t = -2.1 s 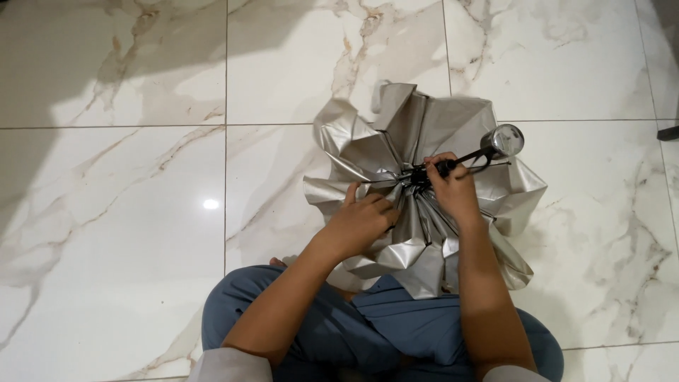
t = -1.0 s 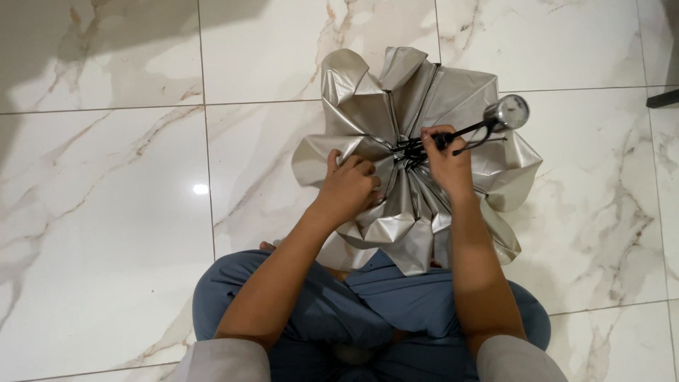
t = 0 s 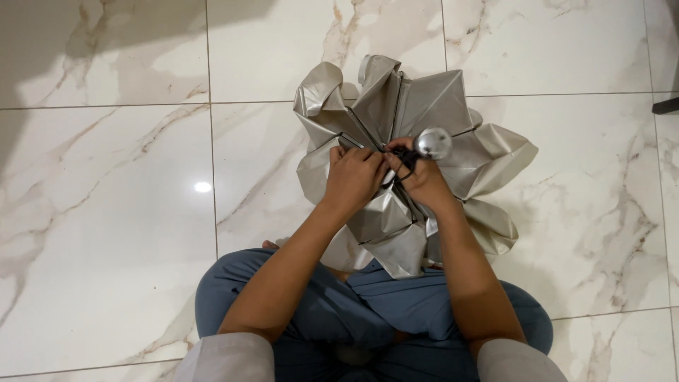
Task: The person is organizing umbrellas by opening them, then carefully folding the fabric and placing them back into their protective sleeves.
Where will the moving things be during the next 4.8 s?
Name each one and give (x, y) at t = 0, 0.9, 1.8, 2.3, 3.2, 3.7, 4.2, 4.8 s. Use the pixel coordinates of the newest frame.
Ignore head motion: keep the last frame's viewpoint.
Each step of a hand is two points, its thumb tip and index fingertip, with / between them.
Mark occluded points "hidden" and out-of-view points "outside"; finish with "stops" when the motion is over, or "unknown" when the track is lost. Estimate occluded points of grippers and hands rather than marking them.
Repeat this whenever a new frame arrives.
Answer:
left hand: (384, 165)/(380, 163) (343, 147)/(338, 138) (380, 185)/(397, 158) (356, 180)/(365, 162) (366, 189)/(370, 180) (362, 196)/(371, 183) (357, 200)/(373, 179) (364, 181)/(374, 156)
right hand: (386, 155)/(388, 147) (410, 141)/(407, 141) (393, 142)/(398, 135) (415, 142)/(407, 137) (383, 147)/(387, 152) (395, 148)/(392, 147) (402, 146)/(396, 140) (409, 143)/(402, 142)

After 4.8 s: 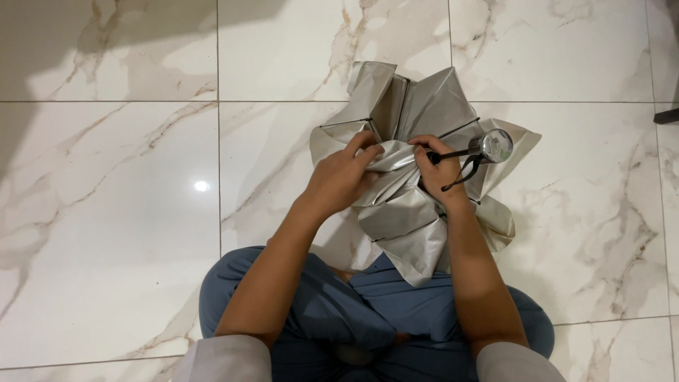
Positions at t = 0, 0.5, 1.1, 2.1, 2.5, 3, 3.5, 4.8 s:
silver folding umbrella: (416, 172) (422, 171) (420, 174) (431, 176) (433, 175) (437, 177) (426, 177) (430, 178)
left hand: (371, 180)/(381, 156) (343, 172)/(351, 166) (359, 159)/(357, 159) (392, 176)/(407, 159) (393, 189)/(411, 148) (392, 200)/(399, 193) (375, 175)/(383, 164) (368, 192)/(376, 196)
right hand: (416, 144)/(408, 142) (431, 151)/(421, 151) (422, 167)/(406, 163) (400, 157)/(402, 148) (418, 157)/(411, 151) (433, 149)/(432, 147) (418, 161)/(414, 164) (431, 164)/(417, 159)

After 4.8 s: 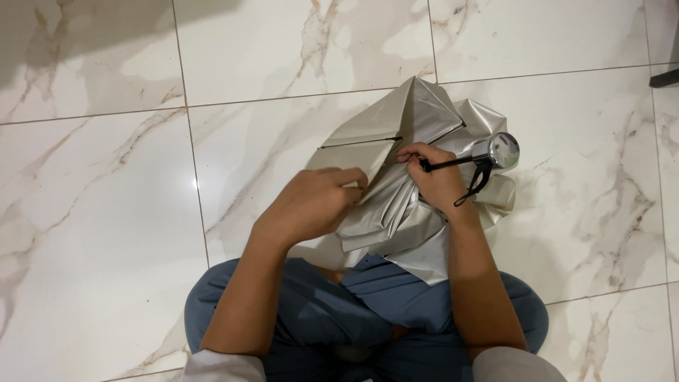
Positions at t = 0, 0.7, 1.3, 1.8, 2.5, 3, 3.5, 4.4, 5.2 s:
silver folding umbrella: (412, 178) (413, 178) (406, 177) (417, 181) (424, 182) (424, 184) (428, 181) (421, 179) (405, 168)
left hand: (346, 201)/(355, 203) (329, 187)/(331, 186) (352, 175)/(351, 146) (366, 193)/(383, 165) (359, 217)/(390, 189) (357, 226)/(387, 194) (354, 221)/(365, 202) (361, 225)/(360, 213) (361, 189)/(379, 170)
right hand: (413, 161)/(399, 157) (408, 143)/(399, 151) (384, 166)/(378, 158) (385, 165)/(390, 152) (395, 162)/(403, 166) (388, 161)/(397, 167) (397, 161)/(399, 152) (405, 155)/(402, 147) (371, 187)/(368, 187)

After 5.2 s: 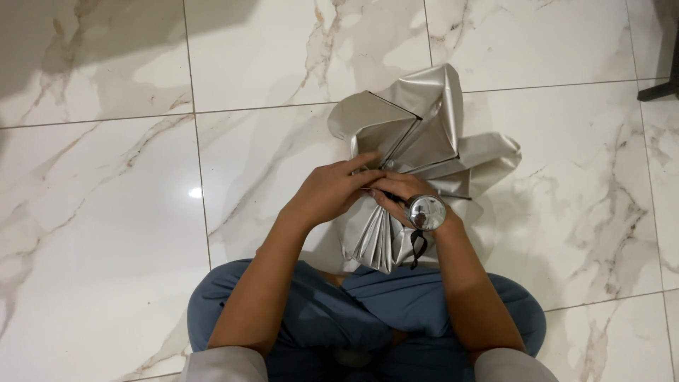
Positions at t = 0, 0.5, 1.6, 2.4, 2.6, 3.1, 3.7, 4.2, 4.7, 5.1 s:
silver folding umbrella: (405, 172) (411, 174) (417, 178) (402, 183) (401, 187) (406, 180) (404, 171) stops
left hand: (363, 192)/(380, 174) (350, 196)/(352, 195) (370, 228)/(374, 231) (340, 182)/(353, 175) (340, 181)/(345, 173) (353, 176)/(365, 182) (349, 174)/(350, 177) (363, 192)/(353, 191) (355, 178)/(373, 146) (350, 198)/(367, 182)
right hand: (373, 190)/(370, 190) (396, 168)/(384, 164) (392, 162)/(399, 167) (384, 200)/(382, 191) (392, 192)/(384, 184) (406, 184)/(392, 179) (412, 171)/(402, 167) (401, 175)/(392, 168) (373, 191)/(376, 179) (393, 163)/(413, 159)

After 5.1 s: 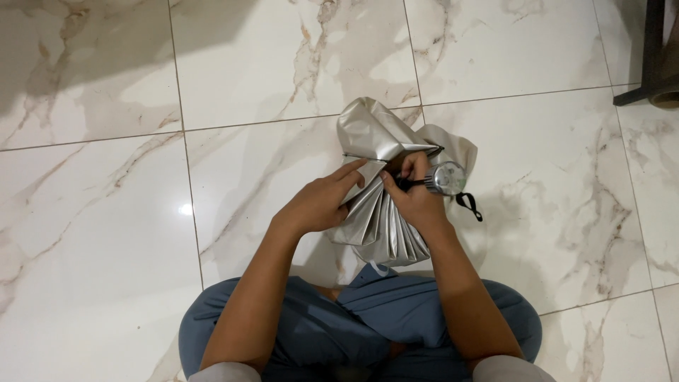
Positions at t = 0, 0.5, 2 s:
left hand: (341, 211)/(358, 194) (355, 233)/(375, 209) (310, 164)/(312, 165)
right hand: (383, 173)/(402, 169) (386, 172)/(396, 175) (405, 200)/(400, 191)

